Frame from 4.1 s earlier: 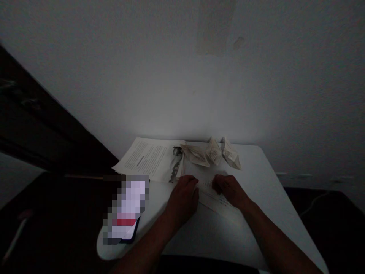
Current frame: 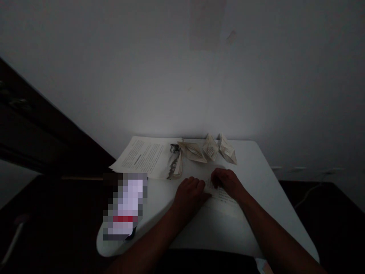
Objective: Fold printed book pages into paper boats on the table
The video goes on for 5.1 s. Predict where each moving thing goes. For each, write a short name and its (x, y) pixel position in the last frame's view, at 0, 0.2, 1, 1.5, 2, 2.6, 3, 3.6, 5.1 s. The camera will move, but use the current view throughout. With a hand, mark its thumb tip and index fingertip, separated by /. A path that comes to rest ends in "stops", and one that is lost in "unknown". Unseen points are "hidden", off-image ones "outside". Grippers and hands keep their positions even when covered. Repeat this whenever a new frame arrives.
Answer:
left hand: (209, 195)/(203, 191) (207, 191)/(202, 191) (196, 187)/(198, 191) (196, 187)/(197, 190) (195, 182)/(195, 178) (202, 185)/(195, 192) (202, 186)/(195, 192) (202, 186)/(200, 195) (205, 186)/(203, 191)
right hand: (216, 170)/(213, 183) (216, 171)/(213, 184) (209, 177)/(208, 184) (205, 187)/(205, 183) (208, 187)/(207, 186) (210, 189)/(209, 188) (208, 191)/(210, 188) (207, 185)/(209, 186) (208, 183)/(208, 184)

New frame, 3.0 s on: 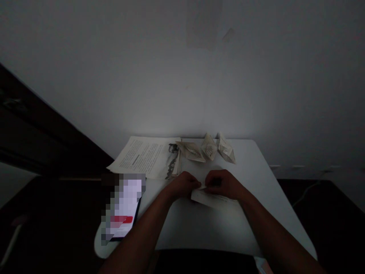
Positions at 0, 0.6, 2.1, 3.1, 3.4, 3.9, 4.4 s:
left hand: (201, 186)/(194, 191) (200, 186)/(198, 194) (204, 185)/(202, 191) (199, 177)/(197, 188) (200, 177)/(197, 188) (202, 177)/(199, 188) (202, 178)/(201, 187)
right hand: (206, 190)/(208, 188) (206, 185)/(207, 186) (206, 183)/(206, 184) (213, 195)/(205, 175) (214, 186)/(206, 175) (210, 181)/(204, 179) (210, 184)/(204, 177)

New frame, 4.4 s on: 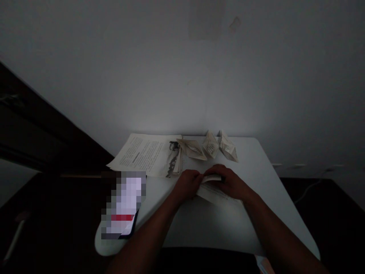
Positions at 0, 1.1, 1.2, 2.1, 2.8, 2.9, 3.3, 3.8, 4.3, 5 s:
folded printed book page: (216, 192) (214, 190) (214, 190) (213, 187) (210, 174) (209, 170) (208, 168) (208, 169) (206, 187) (207, 190)
left hand: (203, 176)/(202, 185) (200, 176)/(196, 186) (200, 177)/(196, 186) (198, 177)/(190, 189) (192, 171)/(191, 179) (189, 169)/(188, 176) (188, 167)/(189, 173) (191, 170)/(191, 173) (189, 187)/(187, 191) (202, 211)/(203, 189)
right hand: (211, 182)/(205, 175) (216, 173)/(216, 164) (216, 172)/(217, 164) (218, 170)/(218, 158) (228, 161)/(220, 158) (230, 160)/(221, 161) (224, 165)/(220, 168) (225, 165)/(221, 166) (222, 186)/(221, 181) (221, 209)/(216, 194)

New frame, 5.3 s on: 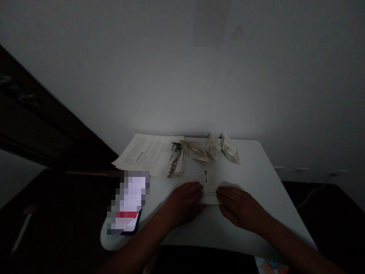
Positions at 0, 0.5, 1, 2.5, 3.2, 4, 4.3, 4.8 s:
folded printed book page: (209, 190) (206, 189) (205, 190) (204, 184) stops
left hand: (203, 206)/(204, 196) (185, 205)/(194, 190) (187, 202)/(193, 197) (193, 190)/(190, 189) (204, 194)/(190, 187) (197, 194)/(191, 186) (191, 193)/(189, 181) (183, 192)/(185, 182)
right hand: (223, 205)/(215, 199) (225, 204)/(218, 200) (228, 203)/(222, 200) (213, 189)/(218, 192) (211, 190)/(217, 191) (208, 194)/(217, 192) (211, 194)/(215, 189) (215, 194)/(217, 188)

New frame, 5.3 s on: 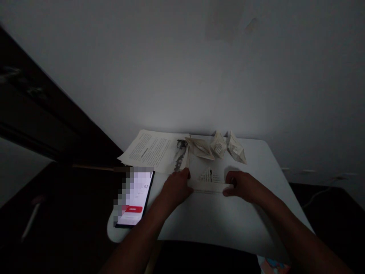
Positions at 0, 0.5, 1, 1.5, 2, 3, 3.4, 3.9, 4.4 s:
left hand: (189, 189)/(189, 180) (189, 189)/(187, 181) (190, 190)/(187, 184) (188, 188)/(189, 187) (189, 183)/(189, 178) (209, 209)/(212, 194) (208, 209)/(209, 188) (209, 204)/(210, 182) (209, 197)/(211, 177)
right hand: (226, 193)/(229, 187) (233, 194)/(238, 193) (231, 190)/(233, 188) (229, 191)/(231, 191) (230, 189)/(228, 187) (216, 207)/(210, 193) (215, 203)/(211, 188) (213, 197)/(211, 182) (213, 190)/(209, 177)

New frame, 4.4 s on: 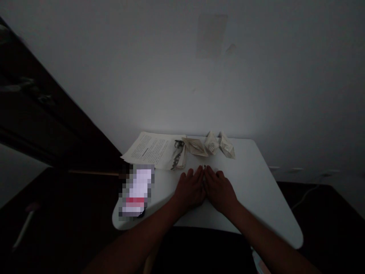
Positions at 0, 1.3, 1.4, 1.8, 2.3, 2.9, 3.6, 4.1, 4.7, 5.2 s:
folded printed book page: (204, 174) (201, 174) (201, 174) (203, 175) (199, 187) (200, 190) (199, 191) (200, 189) stops
left hand: (204, 189)/(205, 171) (194, 182)/(190, 172) (193, 183)/(189, 171) (189, 183)/(190, 184) (192, 191)/(194, 191) (194, 188)/(194, 190) (195, 185)/(191, 188) (194, 187)/(199, 180) (194, 190)/(199, 181) (197, 193)/(199, 179)
right hand: (207, 183)/(204, 172) (208, 182)/(208, 164) (208, 183)/(207, 164) (218, 179)/(214, 179) (203, 193)/(198, 188) (201, 192)/(197, 191) (202, 192)/(195, 187) (204, 182)/(199, 177) stops

